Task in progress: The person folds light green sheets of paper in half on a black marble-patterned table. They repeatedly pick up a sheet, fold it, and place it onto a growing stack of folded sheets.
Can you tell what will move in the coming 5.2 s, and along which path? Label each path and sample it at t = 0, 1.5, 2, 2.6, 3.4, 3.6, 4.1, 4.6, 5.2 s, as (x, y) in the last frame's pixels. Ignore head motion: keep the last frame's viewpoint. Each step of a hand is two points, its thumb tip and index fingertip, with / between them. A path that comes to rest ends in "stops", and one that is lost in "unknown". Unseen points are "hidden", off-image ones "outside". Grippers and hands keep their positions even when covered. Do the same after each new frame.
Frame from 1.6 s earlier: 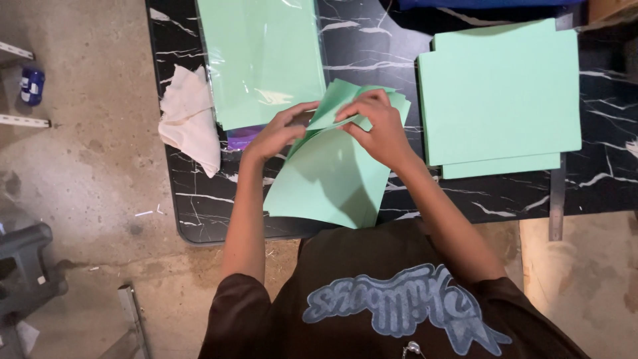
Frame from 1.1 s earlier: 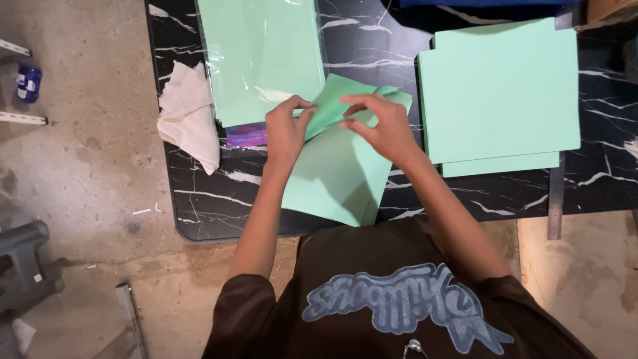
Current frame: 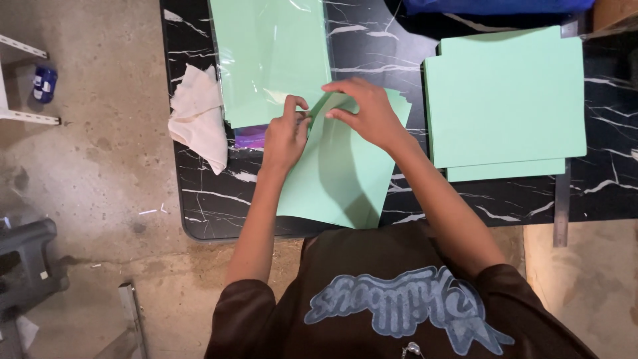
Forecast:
bunch of light green sheets: (341, 162) (347, 161) (349, 161) (350, 160) (347, 160) (347, 159) (352, 155) (347, 156) (352, 154)
left hand: (308, 119)/(301, 105) (326, 115)/(317, 112) (312, 120)/(319, 113) (334, 114)/(322, 108) (322, 124)/(332, 107) (326, 122)/(332, 113) (328, 108)/(327, 101) (328, 121)/(336, 107) (323, 107)/(320, 98)
right hand: (326, 115)/(327, 90) (353, 135)/(355, 126) (349, 122)/(342, 91) (362, 142)/(359, 129) (349, 115)/(354, 103) (359, 125)/(366, 113) (362, 126)/(371, 115) (352, 117)/(357, 107) (360, 130)/(362, 109)

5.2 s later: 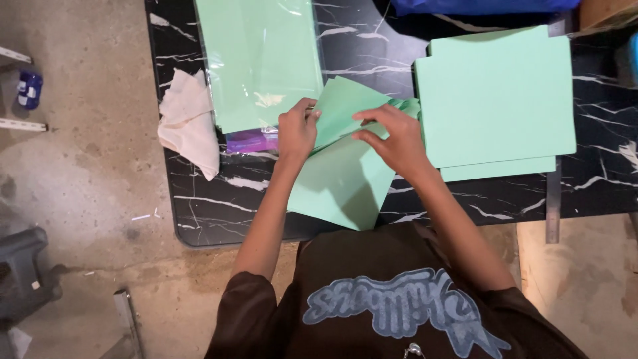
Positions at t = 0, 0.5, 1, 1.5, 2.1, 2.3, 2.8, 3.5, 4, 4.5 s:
bunch of light green sheets: (347, 160) (341, 164) (347, 166) (352, 133) (401, 122) (404, 122) (401, 134) (393, 107) (404, 127) (385, 141)
left hand: (317, 112)/(314, 103) (320, 124)/(322, 99) (329, 132)/(336, 119) (304, 154)/(302, 153) (356, 134)/(347, 118) (355, 134)/(337, 116) (326, 128)/(326, 123) (340, 128)/(334, 117) (347, 147)/(342, 135) (335, 158)/(333, 151)
right hand: (354, 136)/(356, 116) (349, 123)/(352, 111) (357, 120)/(368, 79) (416, 120)/(446, 78) (425, 129)/(432, 115) (430, 138)/(443, 124) (494, 140)/(472, 135) (422, 132)/(426, 122) (413, 150)/(414, 146) (398, 164)/(399, 159)

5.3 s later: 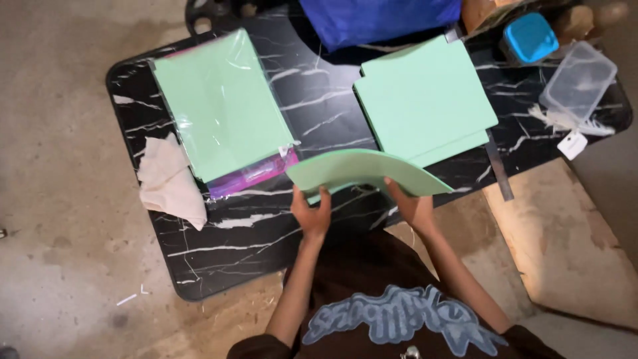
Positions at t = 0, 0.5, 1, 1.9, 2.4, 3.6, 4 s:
bunch of light green sheets: (364, 170) (400, 129) (427, 96) (422, 97) (412, 90) (402, 111) (409, 109)
left hand: (323, 183)/(310, 172) (348, 161)/(345, 162) (395, 105)/(381, 106) (399, 114)/(378, 113) (381, 92)/(354, 90) (352, 52)/(342, 74) (352, 98)/(336, 113)
right hand: (388, 180)/(393, 168) (423, 152)/(439, 136) (469, 71)/(465, 62) (463, 84)/(464, 69) (452, 65)/(451, 51) (427, 46)/(433, 48) (466, 74)/(462, 78)

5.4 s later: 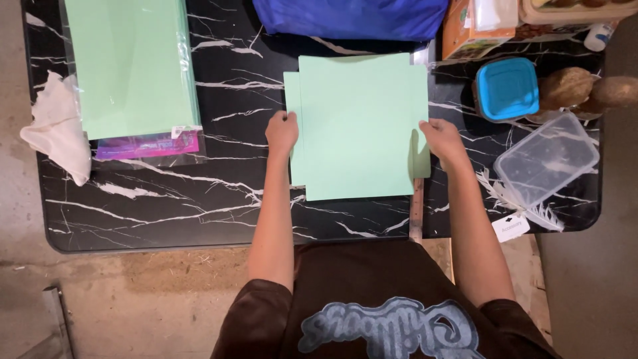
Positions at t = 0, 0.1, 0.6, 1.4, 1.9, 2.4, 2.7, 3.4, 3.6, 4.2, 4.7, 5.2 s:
bunch of light green sheets: (357, 127) (357, 125) (357, 126) (356, 120) (352, 118) (360, 118) (360, 121) (359, 119) (369, 113) (358, 131) stops
left hand: (291, 109)/(291, 119) (290, 112)/(289, 118) (295, 107)/(295, 120) (327, 112)/(284, 108) (322, 112)/(280, 105) (317, 113)/(279, 113) (311, 117)/(287, 120) (301, 117)/(280, 116) (301, 100)/(280, 87) (357, 69)/(343, 56) (363, 70)/(343, 52) (365, 71)/(345, 64)
right hand: (422, 122)/(423, 123) (422, 121)/(424, 122) (423, 122)/(423, 121) (418, 114)/(418, 114) (407, 115)/(410, 113) (426, 115)/(425, 112) (421, 118)/(425, 116) (433, 123)/(441, 116) (448, 155)/(442, 165) (364, 199)/(360, 203) (363, 196)/(356, 196) (374, 203)/(368, 203)

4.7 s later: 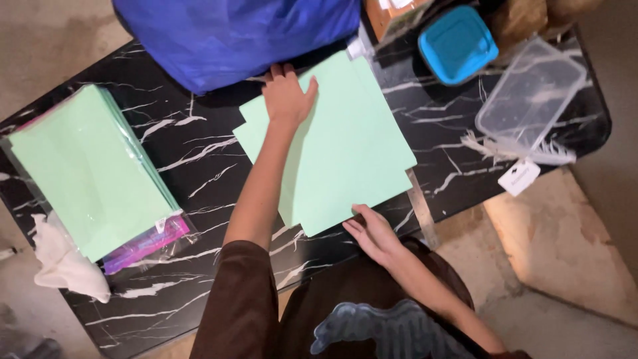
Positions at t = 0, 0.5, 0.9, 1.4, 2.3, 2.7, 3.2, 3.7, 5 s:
bunch of light green sheets: (331, 143) (335, 144) (337, 141) (339, 141) (333, 140) (334, 138) (327, 137) (327, 139) (297, 136)
metal ruler: (422, 209) (422, 209) (422, 209) (422, 209) (422, 209) (422, 209) (422, 209) (422, 209) (413, 136)
left hand: (313, 77)/(287, 65) (314, 78)/(294, 76) (313, 75)/(297, 71) (314, 75)/(298, 70) (312, 84)/(297, 78) (311, 80)/(292, 72) (290, 220)/(288, 218) (312, 204)/(305, 204) (312, 211)/(297, 206)
right hand: (357, 206)/(351, 207) (369, 211)/(365, 209) (366, 209)/(365, 209) (366, 206)/(364, 205) (357, 188)/(349, 188) (368, 196)/(358, 201) (393, 178)/(410, 169) (396, 174)/(407, 172) (409, 176)/(411, 175)

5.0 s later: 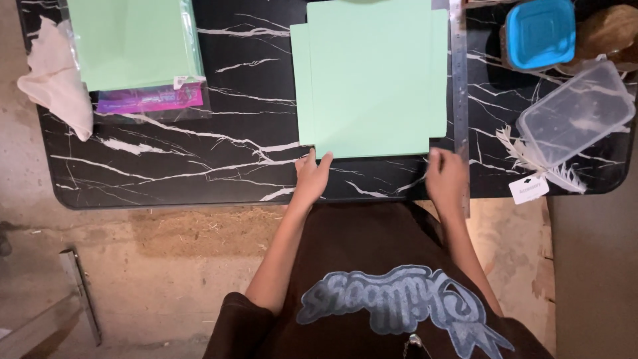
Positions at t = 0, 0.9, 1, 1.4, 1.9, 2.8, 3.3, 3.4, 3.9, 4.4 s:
metal ruler: (460, 108) (388, 81) stops
single light green sheet: hidden hidden hidden hidden hidden (105, 63) (114, 149) (149, 133) (281, 99) (279, 102)
green sheets in clear plastic sleeve: (135, 40) (135, 40) (135, 40) (135, 40) (135, 40) (53, 22) outside outside (107, 39) (86, 60)
left hand: (329, 155)/(311, 151) (191, 129)/(201, 128) (181, 121)/(175, 109) (145, 97)/(122, 70) (134, 91)/(133, 84) (136, 144)/(112, 139) (32, 122)/(24, 112) (62, 68)/(61, 68) (157, 112)/(181, 121) (136, 139)/(149, 140)
right hand: (435, 151)/(435, 152) (329, 116)/(332, 106) (279, 131)/(279, 120) (225, 147)/(228, 135) (232, 140)/(239, 128) (221, 136)/(223, 115) (204, 140)/(211, 136) (238, 114)/(244, 119) (319, 108)/(330, 99) (315, 104)/(326, 97)

